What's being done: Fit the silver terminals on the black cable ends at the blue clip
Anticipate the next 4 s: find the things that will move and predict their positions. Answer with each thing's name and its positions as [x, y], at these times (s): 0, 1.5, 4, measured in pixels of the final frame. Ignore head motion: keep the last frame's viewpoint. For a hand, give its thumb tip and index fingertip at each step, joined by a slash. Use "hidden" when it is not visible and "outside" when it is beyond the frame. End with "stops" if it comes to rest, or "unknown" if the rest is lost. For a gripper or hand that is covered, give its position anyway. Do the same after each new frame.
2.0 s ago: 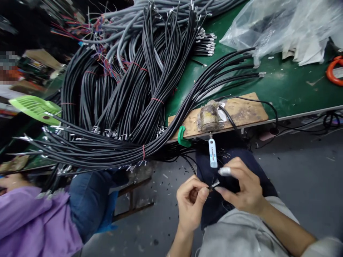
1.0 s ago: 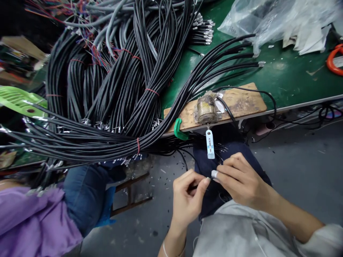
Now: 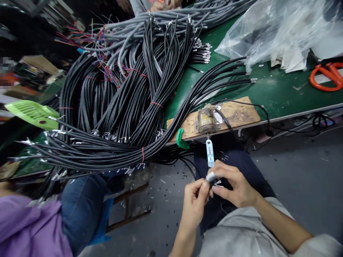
left hand: [208, 180]/[210, 198] [209, 175]/[211, 179] [82, 135]/[87, 133]
right hand: [213, 190]/[208, 182] [222, 139]/[210, 155] unknown

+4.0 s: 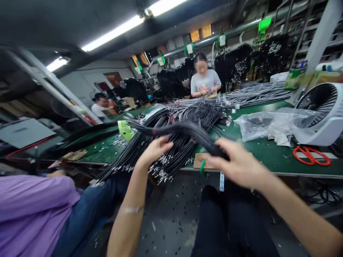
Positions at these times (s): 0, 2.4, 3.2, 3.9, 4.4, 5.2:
black cable bundle with red band: [169, 129] [168, 155] [172, 154] stops
right hand: [208, 158]/[206, 151] [187, 192]/[187, 199] [221, 199]/[223, 205] [218, 195]/[221, 203] [222, 192]/[219, 198] [222, 200]/[220, 199]

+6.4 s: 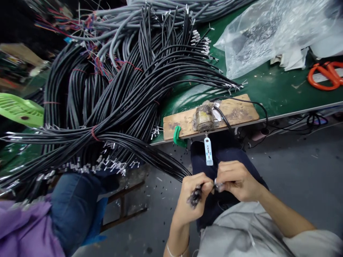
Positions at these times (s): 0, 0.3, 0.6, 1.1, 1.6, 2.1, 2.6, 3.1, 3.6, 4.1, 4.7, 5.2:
left hand: [212, 181]/[213, 193] [215, 182]/[215, 185] [211, 180]/[209, 181] [209, 171]/[210, 172] [208, 171]/[211, 175] [206, 179]/[207, 179] [209, 178]/[209, 179] [210, 180]/[211, 193] [207, 174]/[209, 184] [209, 175]/[212, 181] [216, 182]/[214, 184] [209, 178]/[206, 180]
right hand: [215, 185]/[217, 193] [212, 173]/[221, 182] [207, 142]/[210, 155] [210, 140]/[203, 152] [218, 138]/[207, 153] [218, 173]/[218, 174] [211, 170]/[213, 176] [213, 178]/[211, 179] [215, 171]/[215, 172] [215, 169]/[217, 165] [216, 176]/[220, 186] [204, 141]/[207, 155]

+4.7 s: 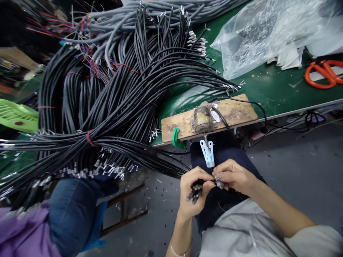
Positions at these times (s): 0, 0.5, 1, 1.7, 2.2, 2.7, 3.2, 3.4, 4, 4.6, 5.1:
left hand: [216, 183]/[215, 186] [210, 180]/[207, 182] [213, 175]/[212, 178] [214, 184]/[212, 186] [215, 184]/[215, 184] [213, 183]/[217, 186] [206, 176]/[210, 185] [208, 176]/[211, 183] [209, 177]/[213, 187] [213, 181]/[209, 185] [212, 176]/[211, 177]
right hand: [216, 177]/[221, 187] [203, 143]/[207, 156] [222, 137]/[212, 151] [212, 176]/[213, 180] [215, 176]/[214, 169] [215, 177]/[213, 172] [215, 177]/[214, 180] [217, 174]/[219, 167] [213, 176]/[214, 183] [204, 143]/[210, 156] [209, 139]/[201, 155]

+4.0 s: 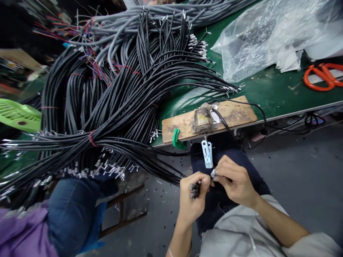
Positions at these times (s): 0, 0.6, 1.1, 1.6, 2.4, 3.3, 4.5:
left hand: [209, 177]/[212, 187] [213, 182]/[209, 185] [212, 176]/[211, 178] [206, 184]/[206, 175] [215, 188]/[214, 190] [210, 176]/[210, 177] [213, 184]/[213, 186]
right hand: [213, 177]/[214, 184] [204, 144]/[210, 157] [209, 139]/[201, 156] [211, 179]/[208, 181] [214, 182]/[216, 187] [217, 138]/[208, 153] [211, 166]/[221, 178]

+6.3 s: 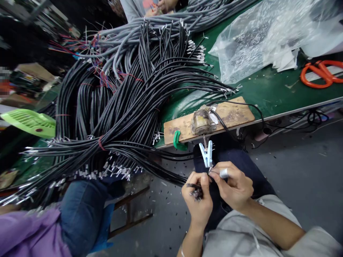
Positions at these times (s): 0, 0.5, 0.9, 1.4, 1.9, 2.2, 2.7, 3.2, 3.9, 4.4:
left hand: [204, 175]/[209, 184] [214, 180]/[214, 183] [207, 177]/[205, 178] [209, 177]/[211, 178] [214, 182]/[217, 183] [217, 183]/[219, 186] [214, 179]/[215, 183] [215, 177]/[215, 179] [211, 177]/[214, 187] [207, 174]/[210, 184]
right hand: [213, 174]/[219, 176] [216, 172]/[215, 164] [207, 144]/[201, 155] [222, 145]/[213, 153] [214, 176]/[214, 179] [215, 164]/[223, 176] [215, 170]/[216, 175] [219, 172]/[221, 162] [216, 168]/[215, 161] [213, 172]/[216, 176]

